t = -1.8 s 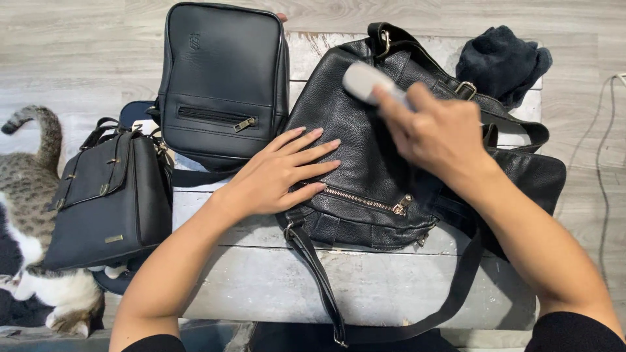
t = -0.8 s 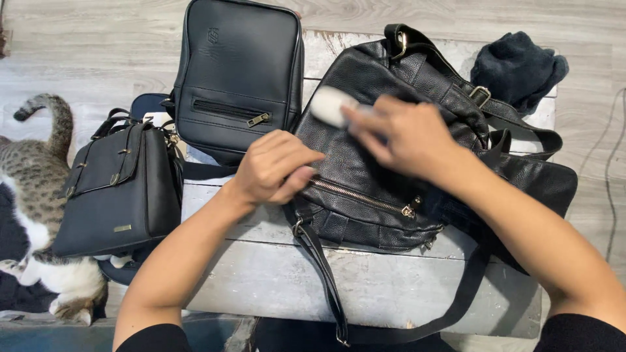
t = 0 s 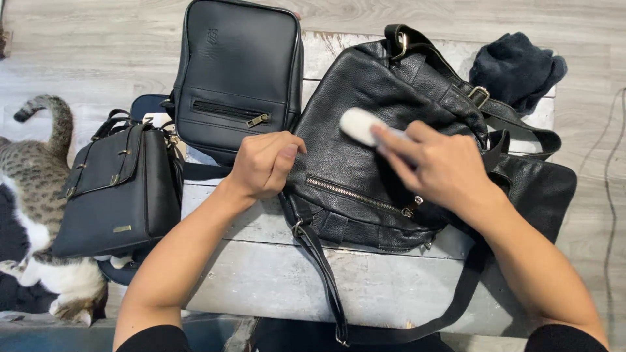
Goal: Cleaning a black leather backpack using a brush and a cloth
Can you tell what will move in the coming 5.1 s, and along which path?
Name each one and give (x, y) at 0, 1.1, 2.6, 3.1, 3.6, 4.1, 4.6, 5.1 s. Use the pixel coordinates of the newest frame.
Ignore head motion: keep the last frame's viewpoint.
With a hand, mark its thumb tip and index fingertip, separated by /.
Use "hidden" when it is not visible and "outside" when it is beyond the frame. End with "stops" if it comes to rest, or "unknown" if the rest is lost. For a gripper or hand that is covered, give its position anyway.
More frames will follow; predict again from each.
white cleaning brush: (379, 134) (372, 189) (295, 145) (225, 136) (261, 151) (268, 158) stops
dark cloth: (515, 71) (515, 71) (507, 64) (507, 56) (342, 68) (325, 153) (328, 166) (340, 165)
left hand: (291, 146)/(305, 153) (298, 141)/(303, 155) (277, 162)/(267, 122) (186, 92)/(221, 96) (280, 156)/(270, 147) (279, 176)/(283, 146) (279, 176)/(283, 148) (286, 168)/(285, 145)
right hand: (387, 156)/(373, 134) (385, 206)/(363, 193) (491, 77)/(534, 33) (495, 61)/(516, 29) (336, 84)/(331, 61) (327, 158)/(313, 142) (336, 168)/(320, 154) (352, 176)/(338, 163)

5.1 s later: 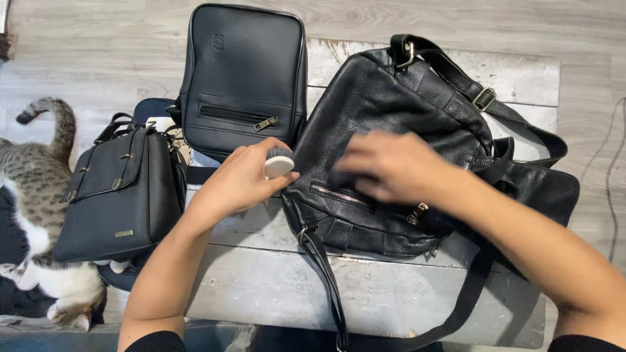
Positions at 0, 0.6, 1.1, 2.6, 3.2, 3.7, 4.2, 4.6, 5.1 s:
dark cloth: (346, 174) (377, 123) (375, 161) (382, 213) (400, 212) (417, 195) (423, 149) (432, 155) (384, 96)
right hand: (358, 185)/(344, 172) (392, 133)/(381, 110) (388, 158)/(379, 145) (403, 232)/(385, 218) (421, 230)/(404, 215) (422, 212)/(429, 190) (423, 147)/(430, 126) (439, 155)/(441, 131) (382, 120)/(368, 99)

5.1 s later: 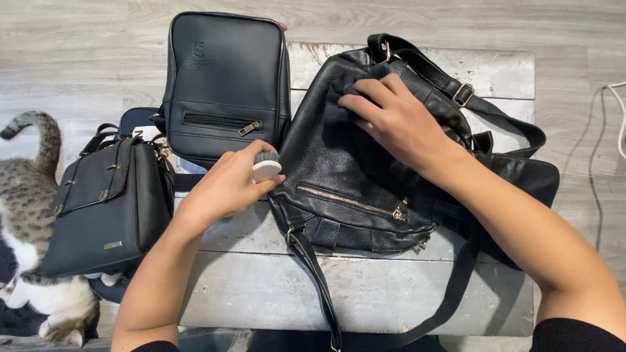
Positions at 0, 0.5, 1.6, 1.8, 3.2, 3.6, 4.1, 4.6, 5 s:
dark cloth: (360, 96) (423, 153) (387, 225) (392, 217) (412, 214) (426, 160) (437, 169) (507, 72) (493, 87)
left hand: (277, 185)/(276, 157) (282, 181)/(274, 158) (278, 182)/(276, 156) (280, 181)/(277, 157) (282, 181)/(278, 159) (279, 179)/(277, 156) (286, 179)/(277, 160) (284, 168)/(274, 154) (285, 159)/(270, 146)
right hand: (362, 119)/(346, 99) (435, 151)/(436, 137) (396, 241)/(391, 212) (404, 229)/(392, 201) (431, 229)/(418, 214) (441, 149)/(435, 132) (437, 156)/(426, 133) (520, 64)/(511, 53) (487, 86)/(492, 60)

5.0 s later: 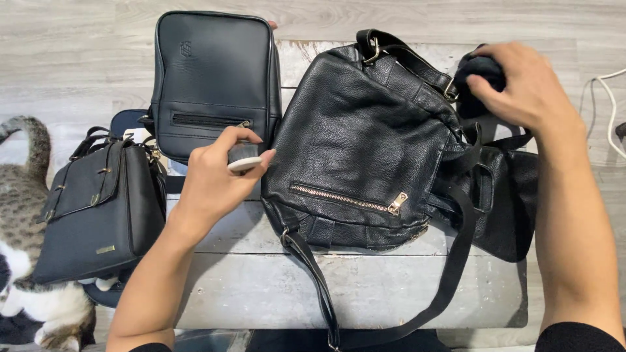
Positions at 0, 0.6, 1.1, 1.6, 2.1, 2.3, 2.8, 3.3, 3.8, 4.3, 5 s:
white cleaning brush: (245, 158) (304, 267) (419, 152) (514, 56) (521, 111) (335, 209) (456, 71) (417, 78) (479, 52) (477, 62) (310, 115)
dark cloth: (479, 80) (488, 82) (488, 82) (481, 76) (415, 163) (284, 248) (227, 234) (226, 209) (203, 204) stops
black leather backpack: (364, 149) (364, 149) (364, 149) (364, 149) (364, 149) (364, 149) (364, 149) (362, 149) (398, 116) (396, 119) (391, 118)
left hand: (272, 158)/(257, 146) (332, 299)/(317, 297) (285, 187)/(258, 168) (280, 172)/(248, 187) (308, 249)/(300, 161) (285, 262)/(300, 152) (268, 210)/(225, 222) (286, 249)/(250, 205) (315, 219)/(314, 176) (297, 178)/(296, 173) (295, 176)/(289, 133)
right hand: (473, 79)/(477, 53) (326, 291)/(302, 223) (405, 170)/(397, 155) (465, 88)/(515, 62) (425, 169)/(434, 134) (328, 247)/(313, 207) (419, 90)/(460, 91) (395, 120)/(423, 93) (443, 84)/(479, 76) (444, 92)/(481, 93) (316, 132)/(323, 114)

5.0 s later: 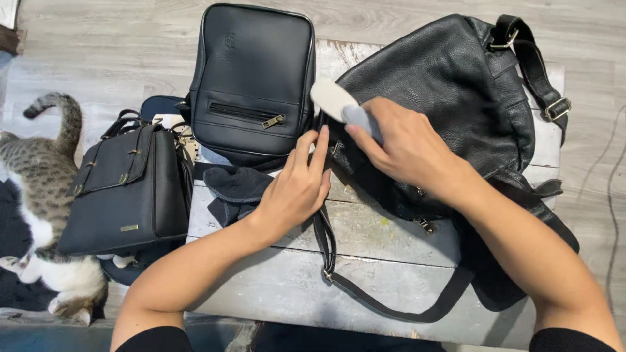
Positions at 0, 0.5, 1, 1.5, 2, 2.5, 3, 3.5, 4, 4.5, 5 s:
white cleaning brush: (350, 112) (367, 158) (363, 164) (355, 154) (366, 172) (380, 184) (408, 211) (416, 220) (365, 167) (368, 176) (404, 213)
right hand: (355, 129)/(363, 112) (376, 176)/(373, 145) (369, 183)/(368, 154) (358, 175)/(360, 145) (374, 189)/(371, 160) (385, 203)/(384, 175) (412, 230)/(419, 196) (429, 240)/(420, 207) (370, 184)/(367, 154) (375, 193)/(374, 162) (408, 235)/(414, 199)

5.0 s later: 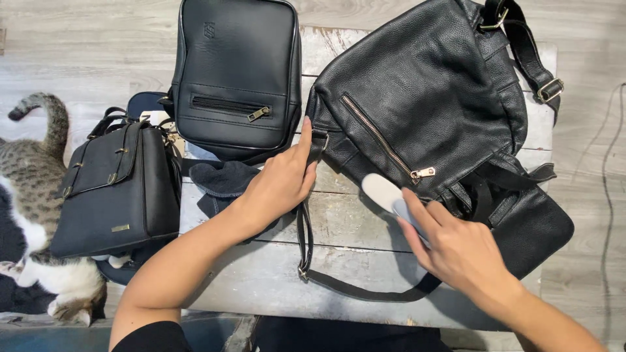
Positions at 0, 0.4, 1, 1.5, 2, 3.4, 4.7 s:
white cleaning brush: (396, 203) (388, 193) (373, 173) (436, 163) (385, 186) (451, 89) (337, 109)
left hand: (315, 168)/(308, 118) (315, 167)/(308, 118) (314, 166)/(311, 119) (328, 161)/(316, 117) (343, 185)/(361, 139) (361, 184)/(351, 120) (324, 154)/(318, 147)
right hand: (401, 225)/(406, 189) (396, 214)/(397, 177) (381, 192)/(377, 162) (439, 184)/(436, 151) (357, 228)/(391, 210) (431, 119)/(459, 122) (338, 134)/(326, 105)

